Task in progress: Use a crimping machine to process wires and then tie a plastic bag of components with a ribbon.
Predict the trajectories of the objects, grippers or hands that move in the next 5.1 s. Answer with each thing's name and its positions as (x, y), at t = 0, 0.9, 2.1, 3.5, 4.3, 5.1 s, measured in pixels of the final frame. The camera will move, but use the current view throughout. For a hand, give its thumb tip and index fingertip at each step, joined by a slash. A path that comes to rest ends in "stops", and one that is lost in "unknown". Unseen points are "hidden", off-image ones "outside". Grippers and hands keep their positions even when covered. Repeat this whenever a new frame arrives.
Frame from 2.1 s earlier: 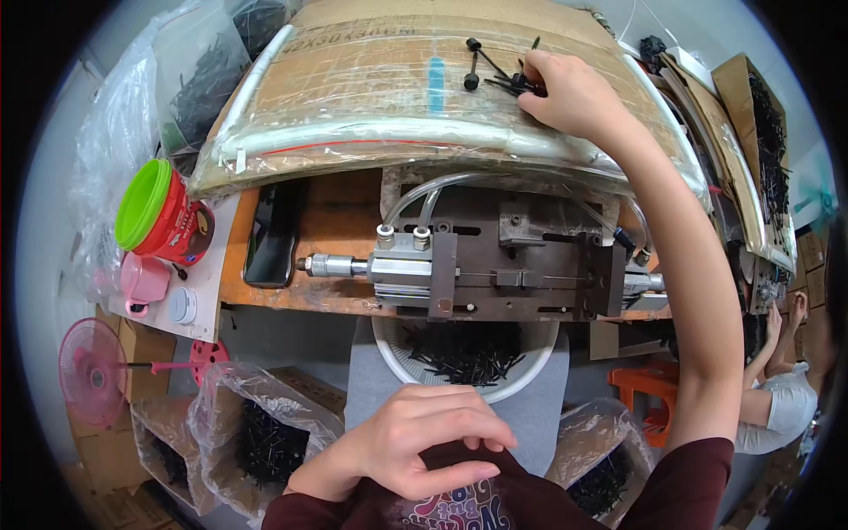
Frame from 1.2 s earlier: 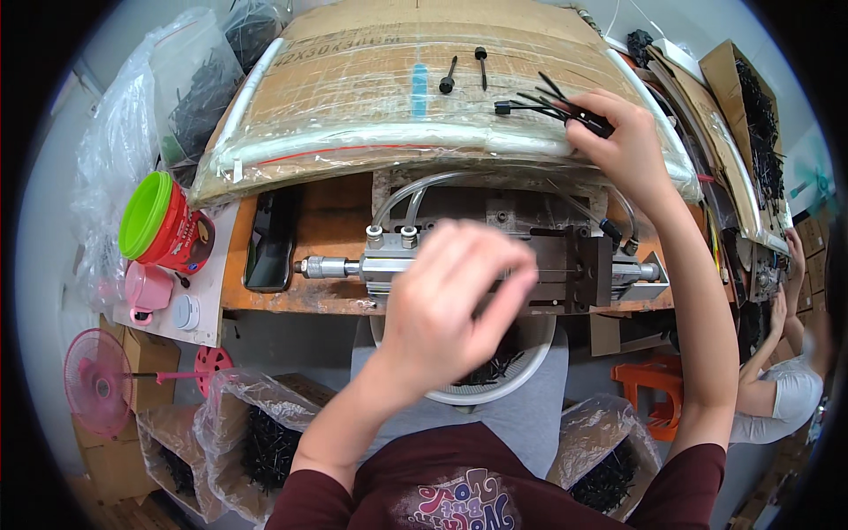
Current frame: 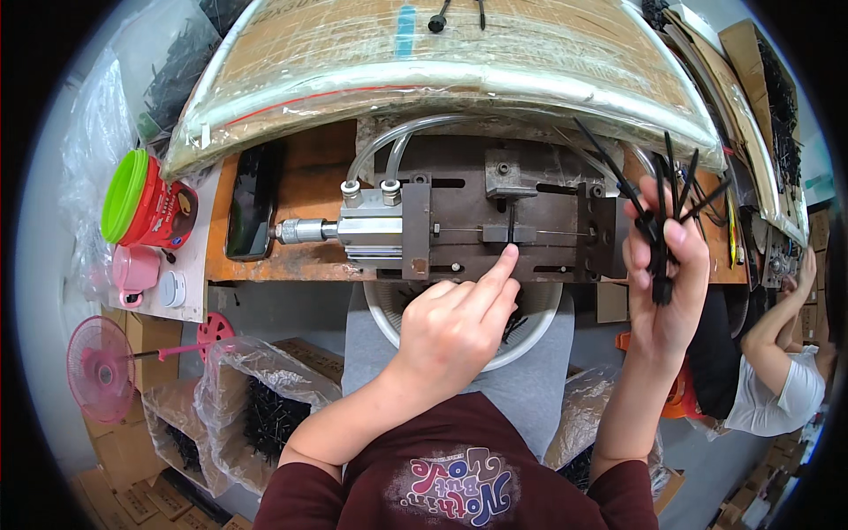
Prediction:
bunch of black plastic stems: (659, 232) (547, 333) (589, 319) (592, 343) (593, 335) (569, 316)
left hand: (505, 307)/(506, 288) (515, 333)/(524, 324) (506, 302)/(508, 277) (507, 303)/(508, 278) (508, 305)/(508, 283) (530, 370)/(557, 343)
right hand: (679, 221)/(639, 181) (535, 340)/(539, 296) (575, 317)/(586, 263) (609, 311)/(582, 340) (622, 307)/(585, 342) (581, 294)/(557, 288)

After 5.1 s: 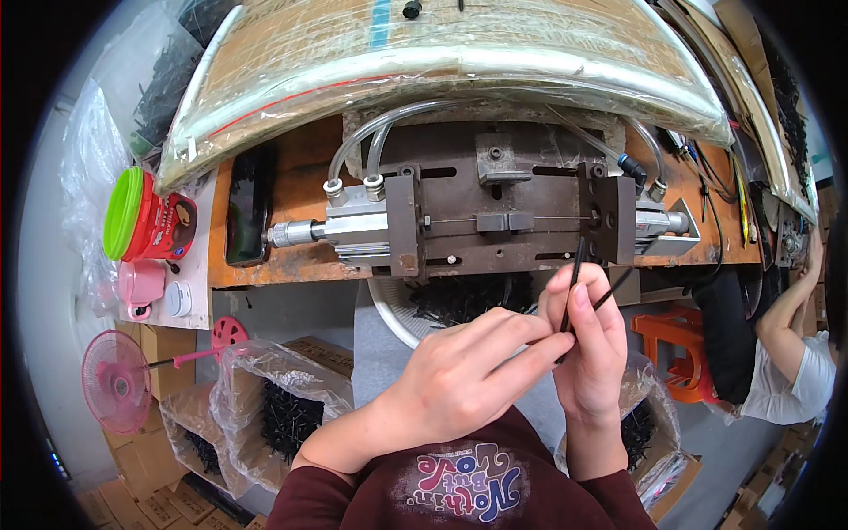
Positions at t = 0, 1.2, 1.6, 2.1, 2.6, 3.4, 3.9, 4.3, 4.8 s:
bunch of black plastic stems: (572, 307) (567, 268) hidden hidden hidden hidden hidden hidden hidden
black plastic stem with cap: (412, 8) (412, 8) (442, 4) (476, 3) (556, 189) (506, 213) (519, 272) (457, 404) (526, 352)
black plastic stem with cap: (461, 4) (461, 4) (470, 7) (480, 11) (572, 193) (598, 299) (568, 308) (540, 328) (506, 214)
left hand: (534, 365)/(559, 337) (526, 349)/(548, 318) (510, 307)/(513, 284) (511, 291)/(510, 271) (516, 330)/(515, 270) (510, 295)/(508, 272) (508, 334)/(513, 305) (517, 384)/(529, 353) (497, 304)/(500, 279)
right hand: (584, 283)/(559, 278) (572, 258)/(556, 252) outside (517, 14)/(514, 4) (550, 264)/(537, 218) (583, 295)/(577, 295) (557, 296)/(555, 291) (535, 302)/(531, 299) (566, 300)/(560, 274)

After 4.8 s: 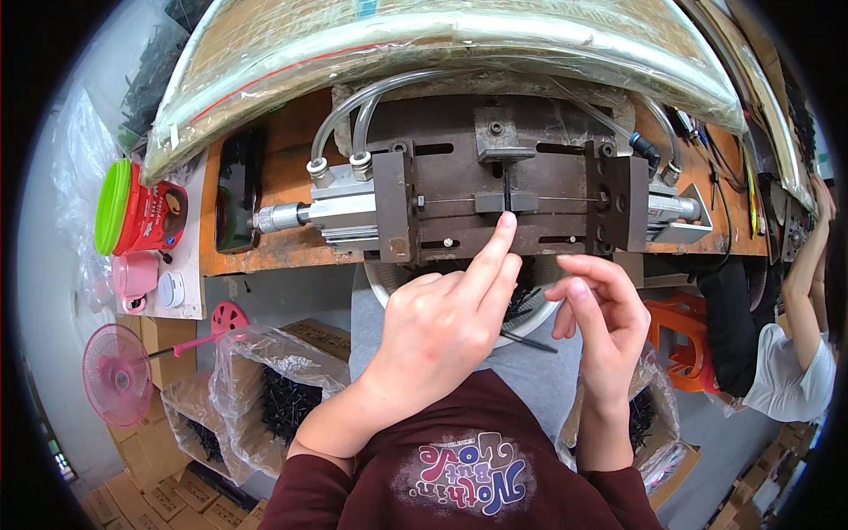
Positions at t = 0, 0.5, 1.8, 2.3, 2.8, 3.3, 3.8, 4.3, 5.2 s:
black plastic stem with cap: (527, 342) (546, 333) hidden hidden hidden hidden hidden hidden hidden
left hand: (497, 290)/(501, 264) (513, 302)/(527, 267) unknown
right hand: (572, 288)/(566, 260) (561, 342)/(568, 300) (587, 312)/(568, 302) (578, 336)/(570, 326) (489, 347)/(492, 337) (482, 324)/(485, 304) (553, 378)/(559, 367) (519, 432)/(527, 413) (479, 418)/(496, 401)

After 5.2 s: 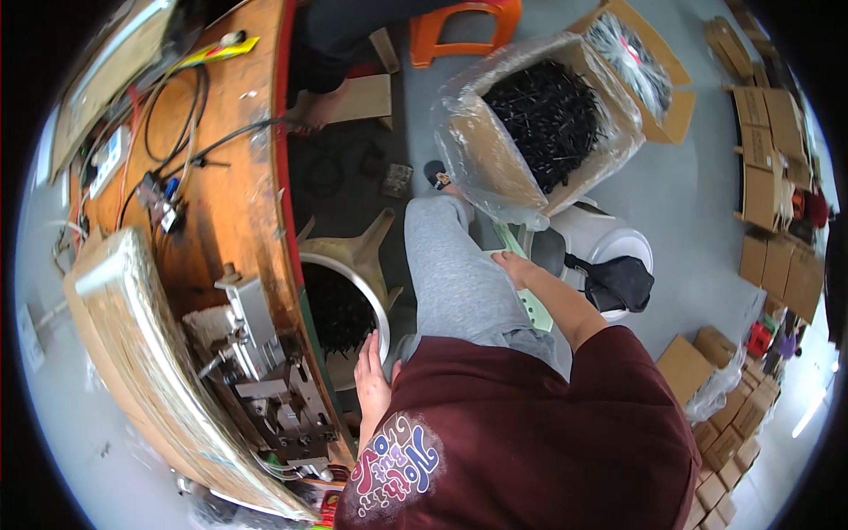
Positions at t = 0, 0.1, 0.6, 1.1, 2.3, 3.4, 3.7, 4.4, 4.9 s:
left hand: (398, 363)/(373, 332) (394, 358)/(372, 325) (405, 345)/(395, 321) (401, 344)/(391, 326) (420, 335)/(418, 322) (438, 284)/(440, 275) (463, 228)/(465, 216) (445, 237)/(448, 225) (418, 271)/(422, 258)
right hand: (505, 278)/(493, 257) (504, 279)/(489, 258) (504, 285)/(483, 264) (505, 305)/(485, 265) (561, 311)/(552, 295) (555, 232)/(553, 233) (532, 210)/(527, 217) stops

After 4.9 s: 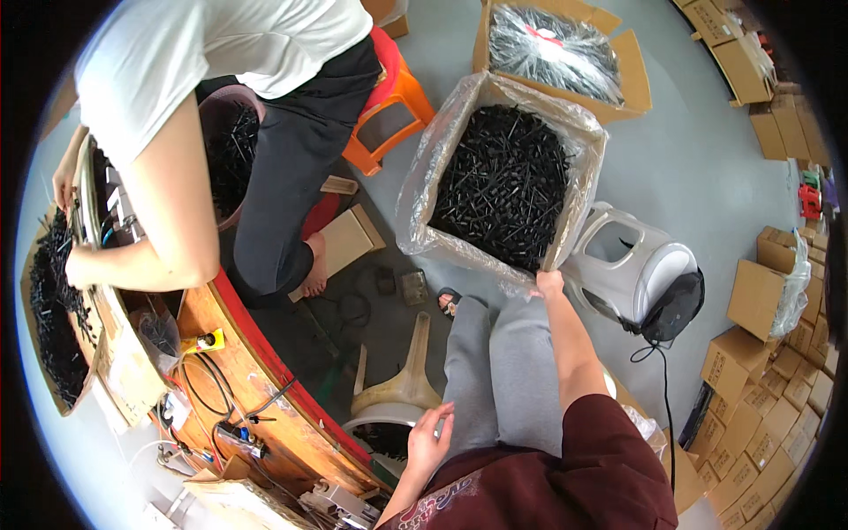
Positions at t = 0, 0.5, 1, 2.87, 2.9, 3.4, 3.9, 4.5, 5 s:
grey plastic stool: (633, 269) (633, 269) (646, 258) (658, 300) (657, 301) (671, 279) stops
black pouch with cable: (674, 307) (674, 307) (674, 307) (690, 345) (689, 348) (702, 327) stops
clear plastic bag of components: (554, 52) (554, 52) (554, 52) (554, 52) (554, 52) (554, 52) (554, 52) (546, 65) (541, 67)
left hand: (450, 418)/(449, 406) (469, 414)/(467, 403) (549, 377)/(546, 366) (577, 352)/(575, 344) (575, 352)/(573, 345) (583, 350)/(582, 343) (570, 347)/(571, 336) (649, 216)/(648, 203) (621, 134)/(619, 112)
right hand: (540, 270)/(539, 277) (526, 277)/(528, 282) (592, 279)/(596, 262) (619, 324)/(621, 323) (619, 329)/(620, 327) (599, 321)/(601, 313) (626, 249)/(624, 249) (629, 100)/(634, 109) (626, 109)/(629, 115)

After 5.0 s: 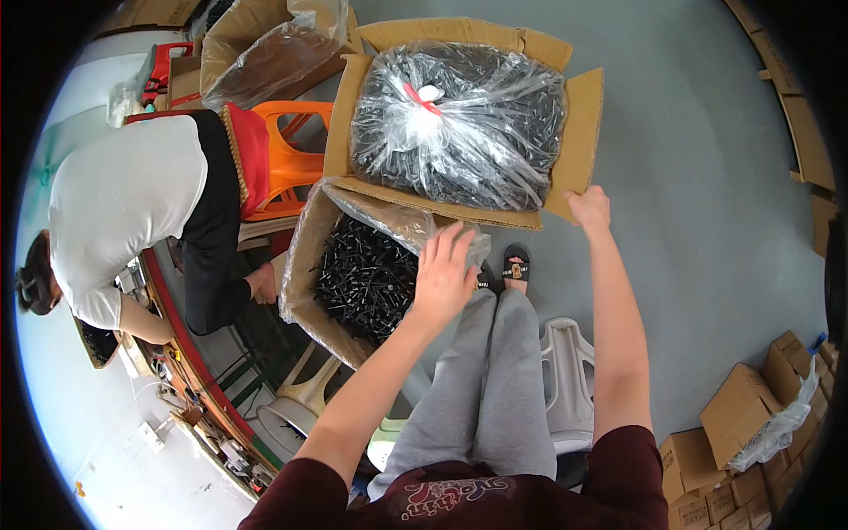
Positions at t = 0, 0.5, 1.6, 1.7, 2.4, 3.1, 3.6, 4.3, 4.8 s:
cardboard box holding a tied bag: (461, 126) (465, 139) (600, 233) stops
clear plastic bag of components: (457, 123) (459, 132) (592, 227) (588, 226) (594, 228) stops
red ribbon: (421, 101) (421, 101) (421, 101) (577, 224) (589, 255) (598, 273) (614, 272) (600, 274) (592, 282)
left hand: (472, 265)/(474, 235) (467, 223)/(465, 223) (571, 246)/(568, 233) (567, 250)/(565, 239) (586, 244)/(581, 241) (600, 274)/(596, 265) (589, 243)/(586, 244) (585, 258)/(586, 261) (578, 263)/(584, 268)
right hand: (565, 191)/(577, 197) (575, 196)/(588, 206) (606, 261)/(615, 253) (598, 252)/(607, 245) (596, 265)/(601, 260) (605, 277)/(609, 271) (616, 273)/(613, 273) (600, 304)/(601, 291) (605, 280)/(611, 273)

